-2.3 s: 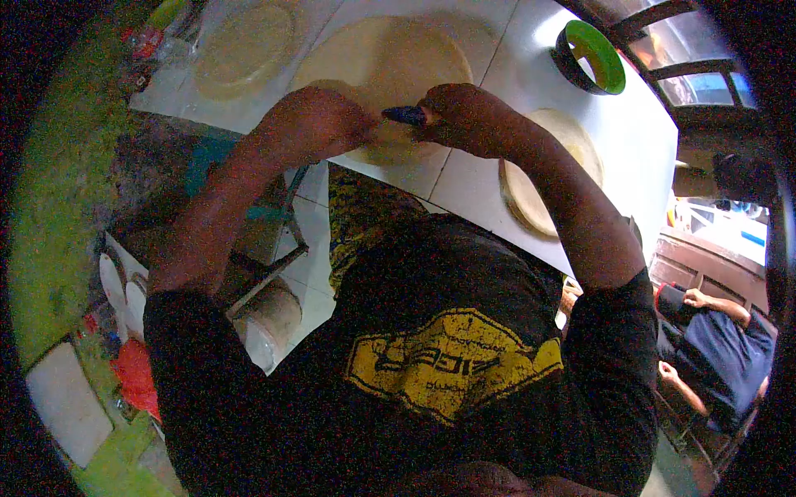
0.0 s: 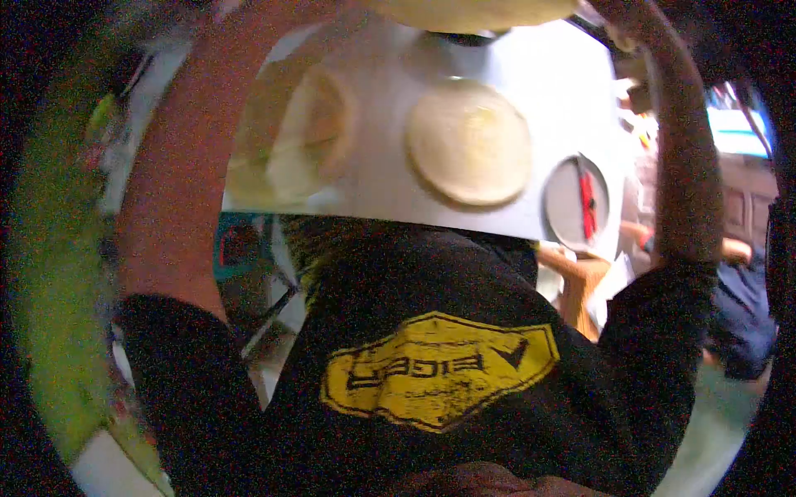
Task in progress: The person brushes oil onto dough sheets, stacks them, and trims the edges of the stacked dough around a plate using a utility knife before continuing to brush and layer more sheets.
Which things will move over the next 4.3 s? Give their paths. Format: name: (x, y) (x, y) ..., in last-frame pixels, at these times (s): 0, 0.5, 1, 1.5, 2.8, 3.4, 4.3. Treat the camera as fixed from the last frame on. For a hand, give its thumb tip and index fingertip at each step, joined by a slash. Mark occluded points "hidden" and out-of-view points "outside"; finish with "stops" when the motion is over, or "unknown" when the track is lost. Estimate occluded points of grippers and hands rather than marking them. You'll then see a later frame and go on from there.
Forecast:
pastry brush with blue-tipped handle: hidden (512, 179) (519, 187) (529, 125) (516, 71) (458, 92) (505, 118)
round dough sheet: (470, 10) (465, 120) (473, 124) (474, 126) (474, 126) (481, 127) (481, 127)
left hand: outside (414, 154)/(431, 140) (421, 162)/(437, 144) (439, 136)/(444, 103) (462, 65)/(459, 60) (422, 159)/(416, 120) (323, 199)/(320, 169)
right hand: outside (515, 175)/(510, 169) (521, 183)/(518, 179) (529, 135)/(524, 121) (509, 83)/(518, 80) (460, 91)/(465, 89) (506, 122)/(505, 109)

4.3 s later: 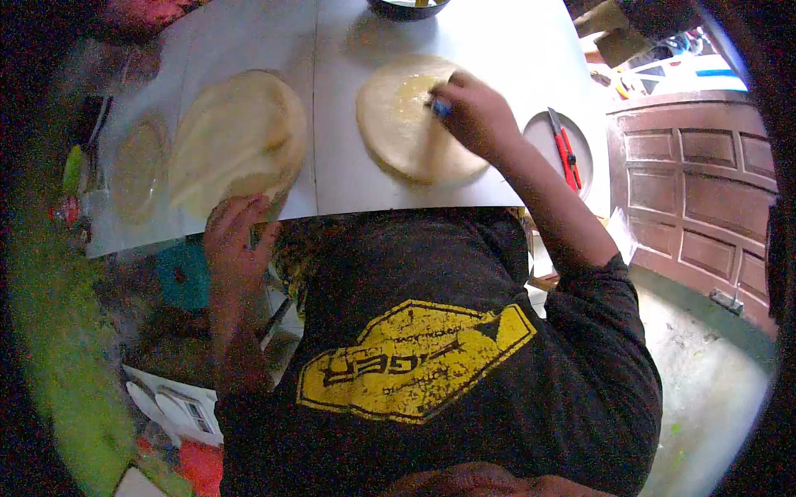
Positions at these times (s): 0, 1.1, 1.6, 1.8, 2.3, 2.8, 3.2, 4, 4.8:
pastry brush with blue-tipped handle: (439, 106) (255, 82) (246, 92) (222, 81) (183, 38) (187, 5) (224, 64) (290, 159) (284, 158)
round dough sheet: (238, 144) (223, 156) (227, 156) (218, 155) (212, 150) (140, 125) (85, 125) (129, 176) (129, 176)
left hand: (274, 225)/(265, 201) (182, 162)/(177, 153) (194, 153)/(188, 147) (197, 147)/(192, 135) (219, 148)/(226, 126) (145, 131)/(156, 121) (55, 154)/(65, 149) (231, 215)/(223, 188) (225, 217)/(226, 198)
right hand: (441, 109)/(437, 97) (257, 100)/(267, 89) (248, 122)/(255, 102) (217, 108)/(228, 86) (168, 91)/(182, 62) (168, 41)/(183, 14) (129, 54)/(127, 42) (296, 162)/(268, 145) (292, 157)/(280, 150)

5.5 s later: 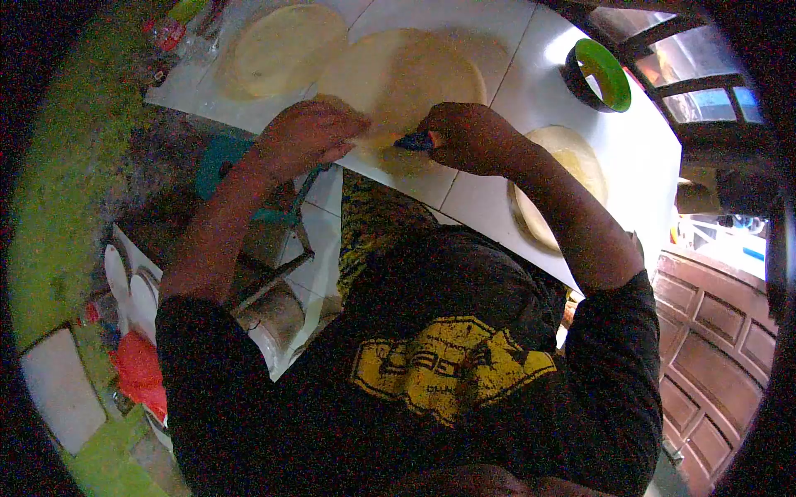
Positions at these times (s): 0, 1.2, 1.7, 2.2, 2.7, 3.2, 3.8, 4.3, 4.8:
pastry brush with blue-tipped handle: (429, 140) outside (494, 80) (532, 160) (552, 224) (547, 224) (507, 154) (502, 174) (543, 175)
round dough sheet: (400, 94) (403, 91) (496, 86) (581, 96) (542, 152) (529, 152) (528, 161) stops
left hand: (353, 145)/(370, 124) (340, 39)/(333, 39) unknown
right hand: (433, 151)/(429, 135) (428, 26)/(440, 17) unknown

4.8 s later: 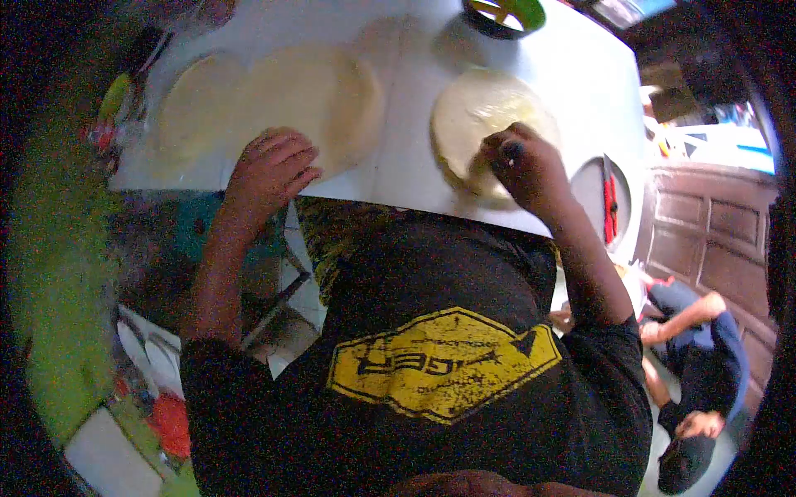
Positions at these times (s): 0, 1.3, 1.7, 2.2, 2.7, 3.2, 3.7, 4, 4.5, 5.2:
pastry brush with blue-tipped handle: (510, 152) (326, 128) (296, 64) (430, 64) (565, 102) (500, 189) (535, 136) (516, 87) (481, 125) (504, 109)
round dough sheet: (308, 109) (287, 109) (307, 121) (392, 94) (490, 79) (466, 128) (472, 135) stops
left hand: (310, 174)/(311, 153) (287, 163)/(286, 153) (253, 140)/(252, 121) unknown
right hand: (490, 157)/(492, 149) (330, 140)/(330, 125) (305, 69)/(311, 56) unknown

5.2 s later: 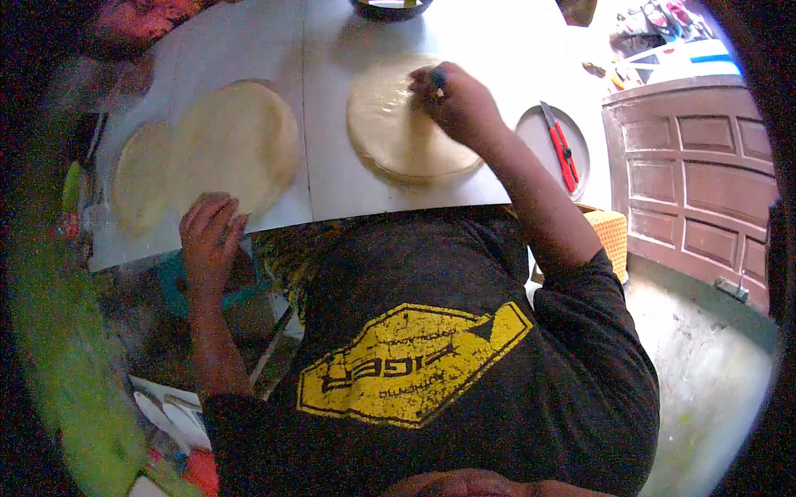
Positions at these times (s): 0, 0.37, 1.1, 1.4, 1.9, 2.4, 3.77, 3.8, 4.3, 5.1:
pastry brush with blue-tipped handle: (438, 83) (324, 136) (249, 205) (226, 197) (199, 145) hidden (463, 173) (463, 173) (462, 172) (356, 109)
round dough sheet: (233, 150) (233, 150) (226, 141) (228, 139) (231, 180) (180, 79) (400, 124) (400, 124) (399, 125) (405, 130)
left hand: (239, 221)/(233, 204) (243, 220)/(236, 206) (244, 215)/(232, 211) (231, 205)/(221, 188) (182, 198)/(175, 186) (93, 108)/(103, 90) (369, 179)/(379, 166) (369, 179)/(378, 167) (369, 187)/(373, 174) (369, 192)/(371, 170)
right hand: (413, 102)/(411, 91) (322, 134)/(312, 127) (255, 208)/(265, 181) (249, 195)/(255, 179) (215, 142)/(219, 132) (179, 13)/outside (468, 162)/(459, 155) (467, 163)/(458, 155) (470, 167)/(458, 156) (369, 113)/(373, 106)

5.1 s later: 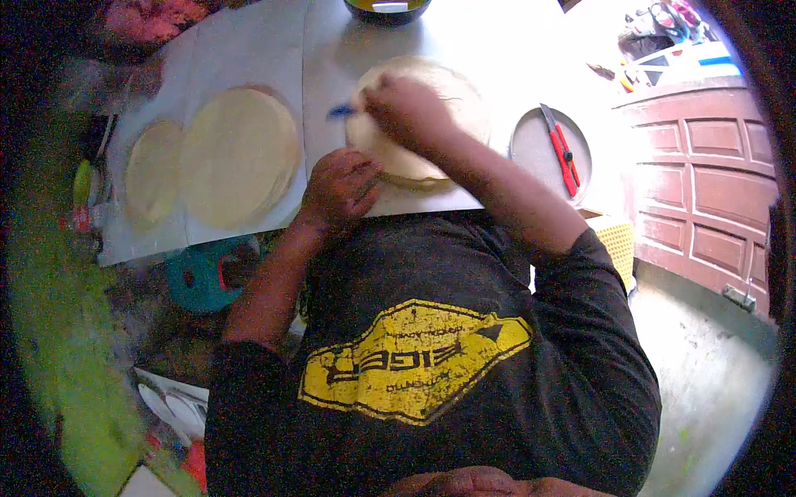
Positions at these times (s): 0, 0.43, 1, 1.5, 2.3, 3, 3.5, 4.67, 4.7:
pastry brush with blue-tipped handle: (356, 107) (415, 155) (422, 167) (425, 217) (224, 175) hidden hidden (444, 185) (448, 175)
round dough sheet: (238, 157) (238, 157) (238, 157) (238, 157) (207, 173) (147, 101) (384, 45) (368, 135) (368, 134)
left hand: (369, 195)/(371, 171) (354, 202)/(354, 186) (347, 199)/(346, 186) (234, 230)/(222, 205) (208, 193)/(202, 180) (84, 157)/(88, 141) (287, 55)/(293, 44) (330, 203)/(335, 184) (330, 205)/(335, 185)
right hand: (369, 111)/(373, 104) (397, 151)/(381, 138) (426, 148)/(419, 135) (417, 196)/(407, 187) (230, 184)/(231, 164) (143, 57)/(159, 21) (442, 5)/outside (454, 185)/(436, 169) (453, 174)/(436, 157)

